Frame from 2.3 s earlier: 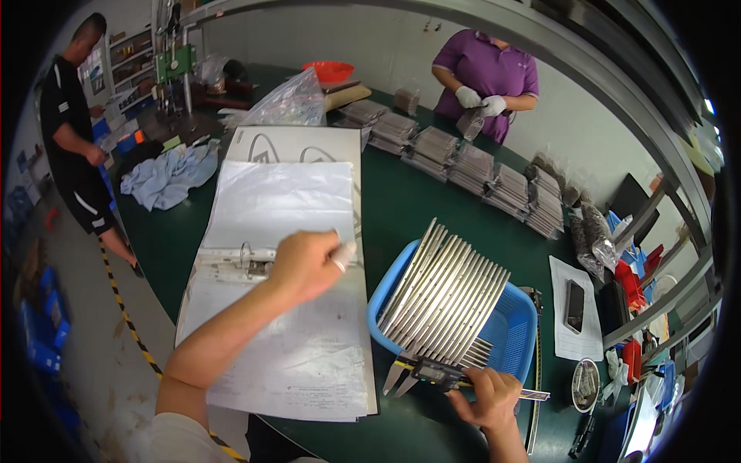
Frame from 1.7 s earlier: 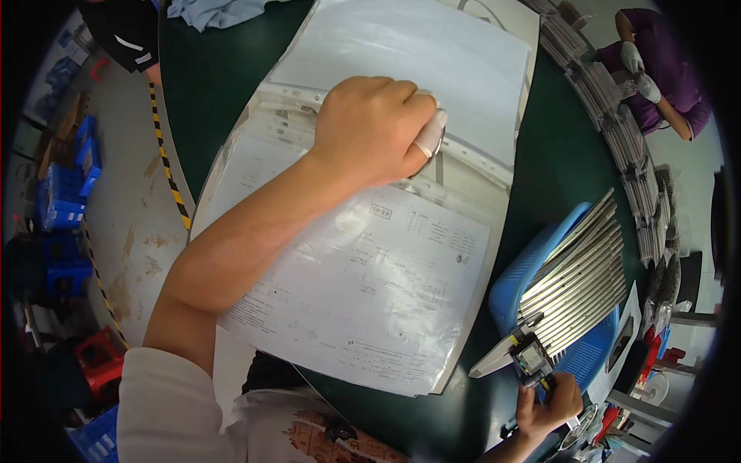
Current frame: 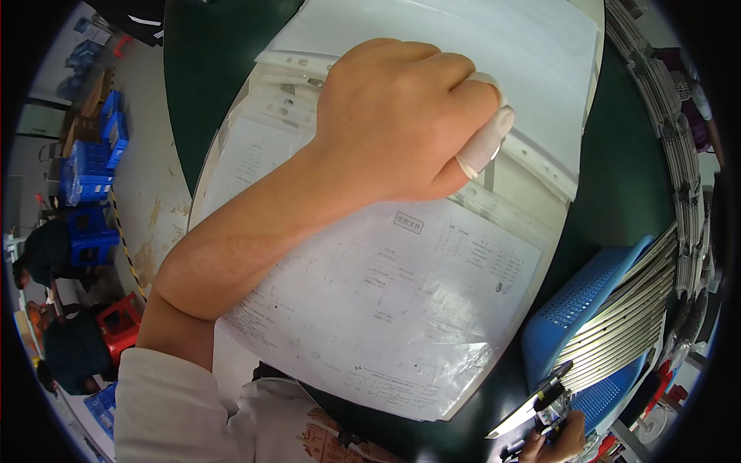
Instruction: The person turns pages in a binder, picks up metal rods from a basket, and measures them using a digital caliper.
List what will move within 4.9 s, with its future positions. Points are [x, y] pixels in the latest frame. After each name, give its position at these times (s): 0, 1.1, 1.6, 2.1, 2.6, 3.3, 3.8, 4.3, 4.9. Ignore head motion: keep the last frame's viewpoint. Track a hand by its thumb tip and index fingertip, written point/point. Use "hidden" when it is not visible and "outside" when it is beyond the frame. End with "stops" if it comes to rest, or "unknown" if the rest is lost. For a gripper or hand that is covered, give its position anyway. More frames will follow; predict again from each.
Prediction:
digital caliper: [551, 411] [552, 412] [552, 412] [552, 413] [563, 410] [576, 378] [591, 371] [579, 381] [575, 383]
right hand: [540, 431]/[558, 419] [544, 431]/[559, 417] [541, 434]/[559, 418] [541, 431]/[558, 419] [550, 430]/[565, 424] [566, 405]/[575, 406] [580, 401]/[605, 383] [565, 408]/[572, 413] [559, 413]/[570, 414]

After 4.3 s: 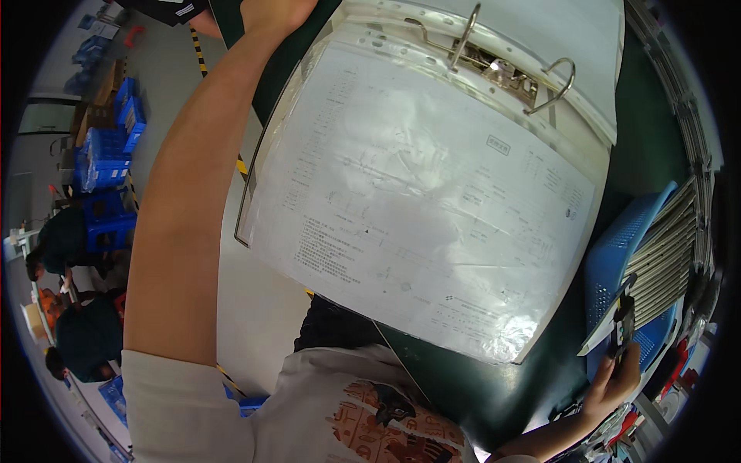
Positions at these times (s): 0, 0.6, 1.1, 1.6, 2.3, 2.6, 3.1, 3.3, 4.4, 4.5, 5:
digital caliper: [623, 326] [620, 328] [622, 331] [613, 315] hidden hidden hidden hidden hidden hidden hidden
left hand: outside outside outside outside/[313, 5] outside/[327, 4] stops
right hand: [614, 352]/[617, 362] [610, 356]/[616, 363] [612, 358]/[619, 356] [605, 347]/[612, 343] [600, 331]/[607, 331] [601, 331]/[609, 327] [599, 333]/[609, 328] [599, 334]/[609, 328] [598, 335]/[607, 333] stops

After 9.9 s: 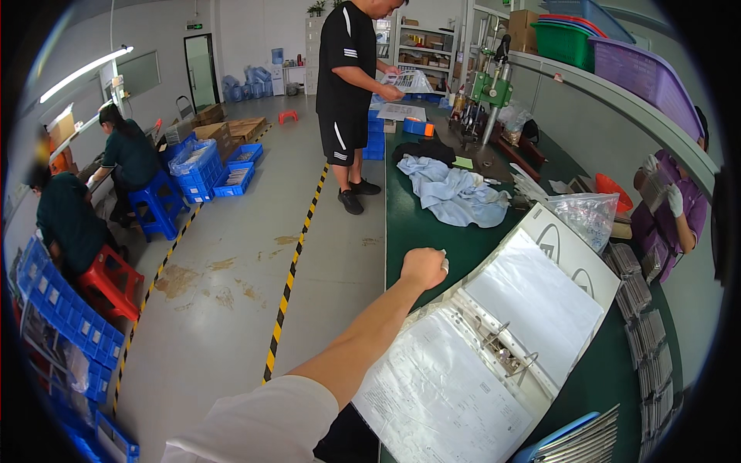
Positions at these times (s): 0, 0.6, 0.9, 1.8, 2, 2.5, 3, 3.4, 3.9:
steel rod: hidden hidden hidden outside outside outside outside outside [617, 418]
left hand: [443, 264]/[437, 264] [429, 235]/[420, 237] [574, 284]/[561, 285] outside/[606, 457] outside/[605, 458] outside/[603, 453] outside/[608, 460] outside [614, 432]/[606, 434]

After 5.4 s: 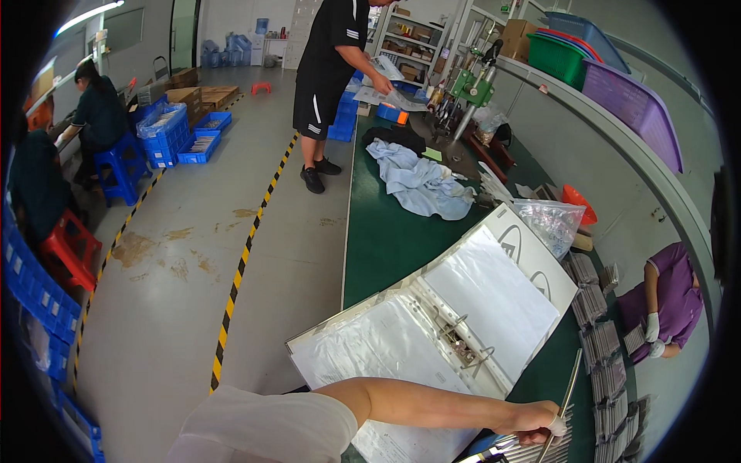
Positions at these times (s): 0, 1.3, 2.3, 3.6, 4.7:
digital caliper: [486, 456] outside outside outside hidden
steel rod: [564, 405] [555, 388] [553, 353] [542, 368] [526, 432]
left hand: [561, 434]/[549, 441] [563, 397]/[564, 413] [573, 390]/[565, 400] [564, 414]/[558, 423] [514, 444]/[499, 433]

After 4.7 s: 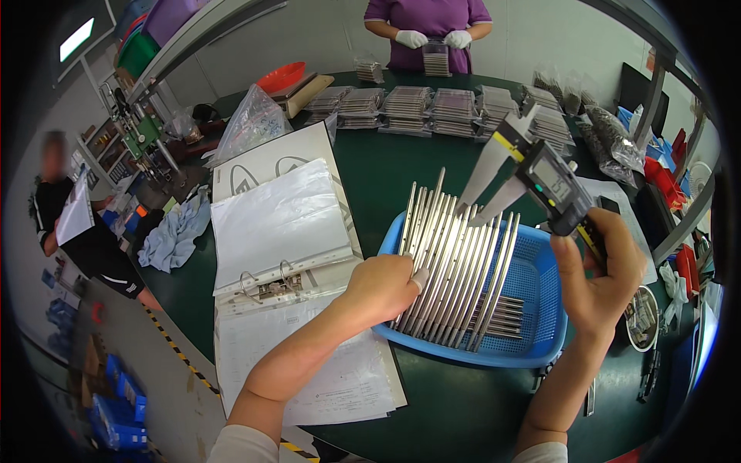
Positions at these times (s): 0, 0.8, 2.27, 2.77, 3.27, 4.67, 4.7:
digital caliper: [560, 194] [596, 188] [565, 196] [566, 194] [588, 176] [497, 253] [495, 254]
steel rod: hidden [484, 276] [475, 274] [471, 273] [430, 229] [284, 218] [283, 218]
left hand: [421, 274]/[399, 283] [478, 291]/[477, 284] [472, 278]/[465, 272] [481, 283]/[472, 270] [422, 219]/[420, 234] [294, 211]/[315, 215] [292, 213]/[313, 216]
right hand: [559, 235]/[587, 220] [594, 235]/[612, 220] [568, 242]/[592, 230] [570, 238]/[595, 231] [582, 228]/[595, 231] [495, 285]/[522, 257] [492, 288]/[517, 257]

